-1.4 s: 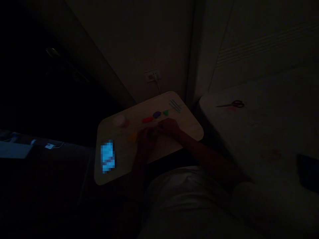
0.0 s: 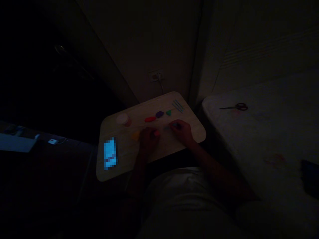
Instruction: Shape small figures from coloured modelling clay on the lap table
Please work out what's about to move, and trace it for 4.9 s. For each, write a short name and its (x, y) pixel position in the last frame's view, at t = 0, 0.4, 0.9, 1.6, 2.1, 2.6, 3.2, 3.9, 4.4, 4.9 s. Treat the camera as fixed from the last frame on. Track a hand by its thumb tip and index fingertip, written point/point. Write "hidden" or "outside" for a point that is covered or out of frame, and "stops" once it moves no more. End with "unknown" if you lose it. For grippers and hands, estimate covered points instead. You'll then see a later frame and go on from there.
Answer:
light blue modelling tool: (168, 127) (161, 127) (159, 125) (156, 126) (155, 125) (155, 126) (157, 126) (159, 126) (165, 128) (162, 125)
right hand: (171, 126)/(169, 126) (161, 125)/(159, 127) (159, 129)/(158, 130) (159, 131)/(157, 132) (158, 131)/(155, 131) (158, 131)/(156, 131) (160, 131)/(157, 131) (161, 131)/(158, 131) (163, 130)/(164, 130) (161, 129)/(163, 129)

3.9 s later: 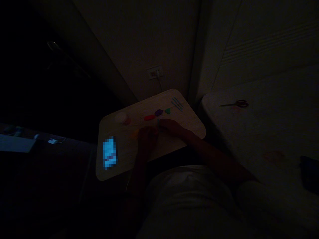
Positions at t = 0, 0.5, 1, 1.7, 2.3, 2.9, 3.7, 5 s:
light blue modelling tool: (158, 124) (164, 126) (162, 123) (156, 122) (154, 126) (157, 122) (158, 125) (156, 127)

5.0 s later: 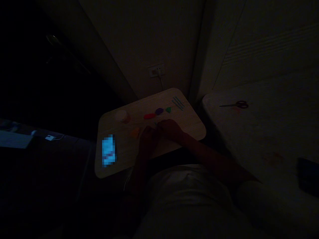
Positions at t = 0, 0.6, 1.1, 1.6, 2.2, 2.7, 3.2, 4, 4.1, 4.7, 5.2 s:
light blue modelling tool: (156, 125) (160, 121) (163, 122) (156, 126) (158, 126) (158, 129) (160, 126) (158, 126) (158, 127) (157, 126) (160, 126)
right hand: (157, 128)/(159, 130) (159, 125)/(162, 127) (164, 125)/(164, 128) (159, 130)/(158, 130) stops

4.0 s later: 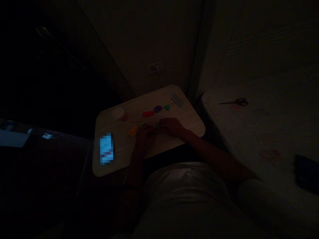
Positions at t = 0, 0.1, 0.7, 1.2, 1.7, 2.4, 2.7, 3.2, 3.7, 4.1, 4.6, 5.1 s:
light blue modelling tool: (157, 124) (156, 125) (155, 124) (158, 124) (156, 122) (163, 124) (160, 125) (157, 125) (158, 124) (164, 122) stops
right hand: (158, 129)/(156, 129) (159, 129)/(156, 129) (157, 128)/(155, 128) (160, 128)/(158, 128) (158, 127)/(156, 128) (164, 128)/(162, 128) (162, 129)/(160, 129) (160, 129)/(159, 129) (160, 128)/(159, 128) (163, 126)/(163, 126) (163, 128)/(163, 128) (164, 127)/(165, 128)

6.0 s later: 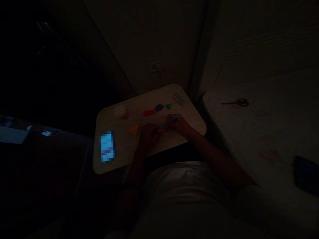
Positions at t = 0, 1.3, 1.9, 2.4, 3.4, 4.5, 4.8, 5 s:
light blue modelling tool: (171, 120) (166, 123) (165, 118) (163, 115) (162, 116) (161, 108) (164, 110) (164, 111)
pinkish-red clay piece: (160, 130) (160, 129) (157, 125) (157, 121) stops
left hand: (162, 132)/(160, 129) (163, 131)/(160, 130) (158, 125)/(158, 125) (159, 123)/(158, 120) stops
right hand: (165, 125)/(168, 125) (164, 125)/(165, 123) (161, 117)/(166, 122) (158, 116)/(164, 119) (157, 116)/(162, 118) (165, 113)/(161, 108) (161, 116)/(158, 109) (163, 110)/(161, 109)

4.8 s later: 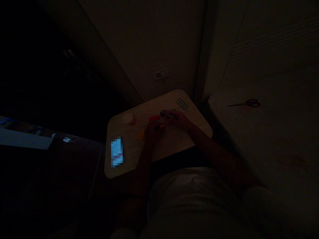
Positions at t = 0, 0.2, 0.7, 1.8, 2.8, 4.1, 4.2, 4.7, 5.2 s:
light blue modelling tool: (169, 116) (169, 116) (168, 119) (163, 119) hidden hidden hidden hidden hidden
right hand: (167, 121)/(163, 115) (168, 115)/(167, 114) (166, 116)/(166, 122) (160, 126)/(161, 122) (160, 125)/(160, 122) (161, 123)/(160, 123) stops

